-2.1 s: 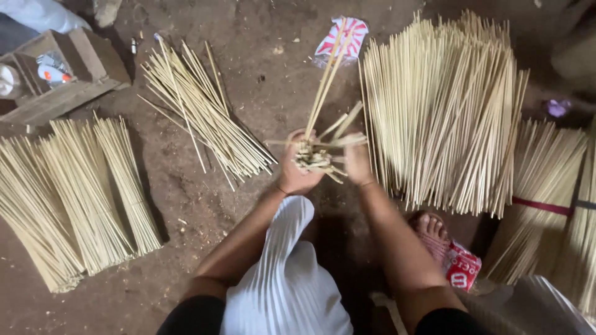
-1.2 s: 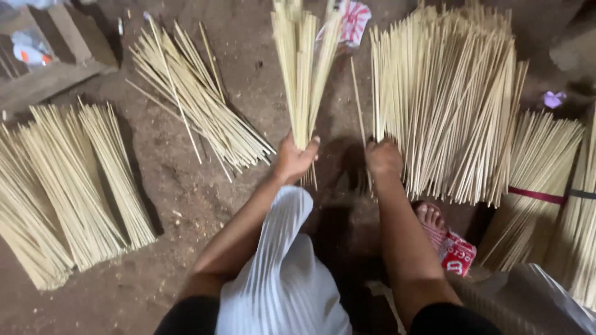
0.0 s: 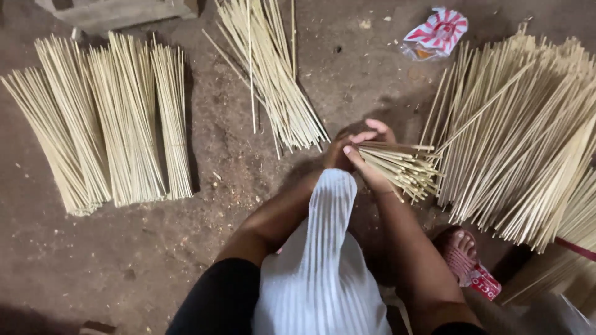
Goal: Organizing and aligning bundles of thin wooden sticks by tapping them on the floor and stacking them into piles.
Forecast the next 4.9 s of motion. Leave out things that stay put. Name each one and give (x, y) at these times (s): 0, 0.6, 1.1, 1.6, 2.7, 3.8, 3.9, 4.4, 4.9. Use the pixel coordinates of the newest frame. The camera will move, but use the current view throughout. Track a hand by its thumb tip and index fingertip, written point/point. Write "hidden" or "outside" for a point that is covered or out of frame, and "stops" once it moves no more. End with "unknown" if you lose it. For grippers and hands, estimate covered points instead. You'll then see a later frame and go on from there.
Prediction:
bundle of thin wooden sticks: (391, 166) (337, 116) stops
left hand: (371, 140)/(372, 131) (363, 167)/(343, 166) (349, 171)/(323, 165) (338, 174)/(325, 164) (331, 174)/(322, 164) (338, 172)/(329, 163) (335, 174)/(327, 164) (341, 169)/(326, 166) (339, 165)/(330, 161)
right hand: (343, 148)/(367, 122) (355, 154)/(351, 158) (361, 151)/(361, 152) (350, 154)/(352, 156) (340, 147)/(344, 150) (346, 150)/(350, 150) (339, 150)/(344, 149) (341, 153)/(346, 150) (344, 152)/(351, 146)

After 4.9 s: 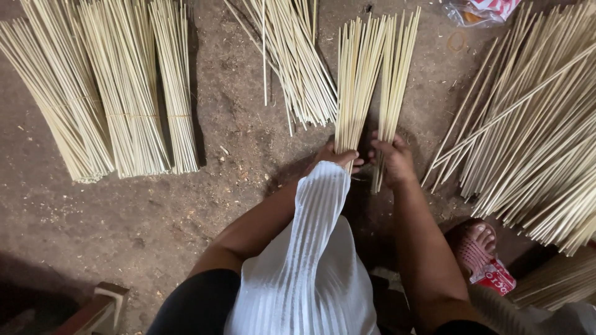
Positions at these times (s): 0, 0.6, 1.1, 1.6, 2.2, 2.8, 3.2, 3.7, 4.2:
bundle of thin wooden sticks: (361, 97) (361, 98) (365, 99) (364, 98) (363, 99) (364, 100) (365, 101) (368, 101) (376, 101)
right hand: (369, 141)/(377, 133) (378, 145)/(387, 140) (368, 145)/(378, 137) (357, 144)/(370, 139) (357, 147)/(369, 133) (367, 145)/(379, 135) (365, 143)/(375, 136) (364, 147)/(374, 138) (368, 147)/(381, 140)

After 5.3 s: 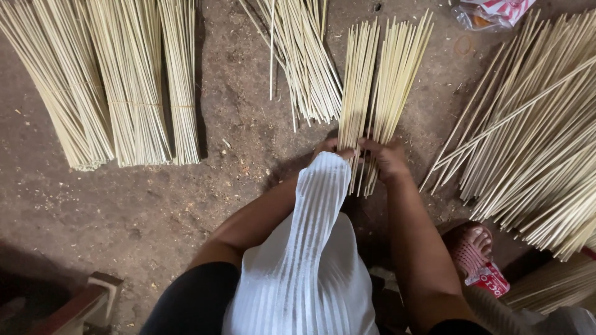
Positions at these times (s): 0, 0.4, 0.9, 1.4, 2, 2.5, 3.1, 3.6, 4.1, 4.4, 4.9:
bundle of thin wooden sticks: (382, 100) (383, 102) (382, 104) (385, 102) (384, 102) (383, 103) (381, 103) (367, 81) (309, 38) hidden hidden
small loose pile of wooden sticks: (300, 49) (300, 49) (300, 49) (300, 49) (300, 49) (300, 49) (300, 49) (300, 49) (297, 38) (269, 45) (277, 43)
left hand: (358, 152)/(350, 145) (366, 153)/(356, 147) (360, 151)/(351, 144) (359, 149)/(349, 140) (356, 145)/(345, 134) (356, 142)/(343, 133) (358, 148)/(349, 141) (345, 136)/(343, 133) (256, 69)/(257, 70) (256, 71)/(258, 72) (243, 76)/(240, 75)
right hand: (359, 140)/(367, 137) (364, 144)/(373, 143) (368, 145)/(377, 142) (355, 141)/(367, 145) (352, 140)/(364, 145) (352, 140)/(361, 144) (352, 141)/(364, 141) (346, 126)/(362, 121) (300, 71)/(333, 27) (269, 90)/(290, 49) (429, 121)/(496, 106)

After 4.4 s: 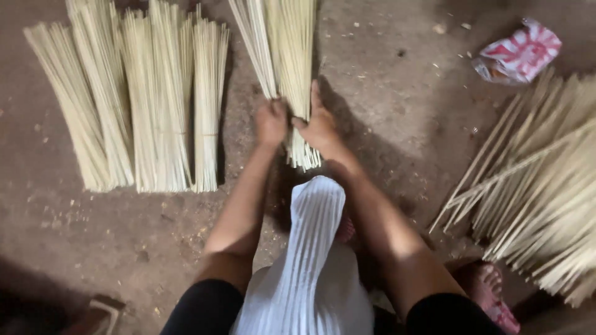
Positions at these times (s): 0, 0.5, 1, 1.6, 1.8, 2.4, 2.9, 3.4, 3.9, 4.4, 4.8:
bundle of thin wooden sticks: hidden hidden (531, 143) outside (560, 148) (467, 219) (440, 122) (393, 127) (387, 128) (387, 126) (383, 125)
left hand: (279, 102)/(280, 103) (272, 112)/(268, 109) (395, 167)/(386, 171) (526, 183)/(510, 168) outside/(578, 152) (487, 203)/(519, 177) (416, 219)/(401, 201) (384, 192)/(368, 177) (387, 185)/(373, 162) (363, 172)/(356, 165) (368, 187)/(358, 173)
right hand: (292, 122)/(315, 85) (446, 162)/(514, 155) (493, 181)/(518, 183) (551, 226)/(566, 219) (489, 237)/(503, 223) (422, 203)/(499, 175) (428, 155)/(445, 137) (392, 176)/(392, 177) (395, 167)/(397, 172) (387, 172)/(391, 173) (390, 171)/(393, 174)

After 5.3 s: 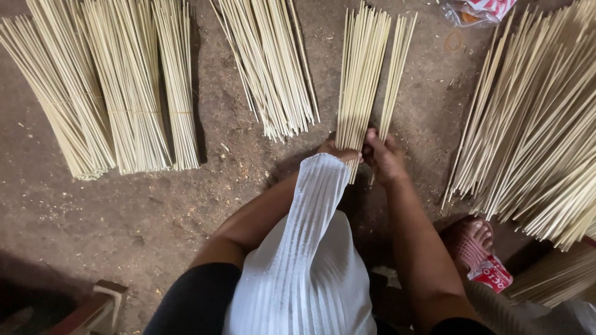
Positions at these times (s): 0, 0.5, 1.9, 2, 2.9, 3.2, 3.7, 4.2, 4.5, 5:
bundle of thin wooden sticks: (360, 93) (361, 92) (363, 92) (363, 92) (366, 95) (363, 93) (359, 93) (360, 87) (366, 50) (380, 25)
left hand: (350, 158)/(340, 148) (355, 154)/(345, 145) (361, 152)/(356, 149) (362, 151)/(356, 147) (357, 148)/(351, 140) (356, 148)/(350, 138) (354, 151)/(346, 137) (348, 143)/(341, 126) (343, 120)/(342, 102) (381, 124)/(363, 90)
right hand: (369, 134)/(373, 133) (367, 136)/(373, 132) (369, 139)/(380, 133) (371, 139)/(379, 134) (358, 141)/(369, 135) (360, 139)/(367, 133) (362, 139)/(371, 133) (353, 134)/(365, 126) (351, 102)/(363, 91) (422, 56)/(405, 62)

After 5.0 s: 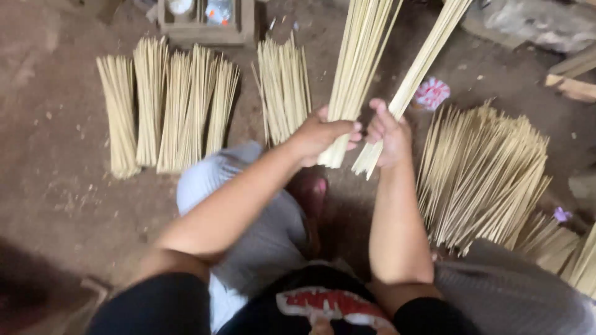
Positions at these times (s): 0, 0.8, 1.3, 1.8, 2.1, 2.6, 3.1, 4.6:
bundle of thin wooden sticks: (363, 84) (354, 133) (350, 155) (350, 160) (351, 158) (351, 160) (330, 91) (304, 88)
left hand: (362, 125)/(353, 115) (346, 174)/(344, 168) (334, 191)/(331, 186) (335, 196)/(330, 192) (334, 196)/(329, 191) (334, 196)/(329, 193) (351, 205)/(342, 208) (284, 101)/(271, 113)
right hand: (383, 102)/(375, 105) (372, 156)/(373, 156) (350, 175)/(348, 185) (348, 185)/(354, 191) (349, 185)/(356, 187) (346, 188)/(355, 187) (325, 123)/(332, 118) (297, 111)/(319, 98)

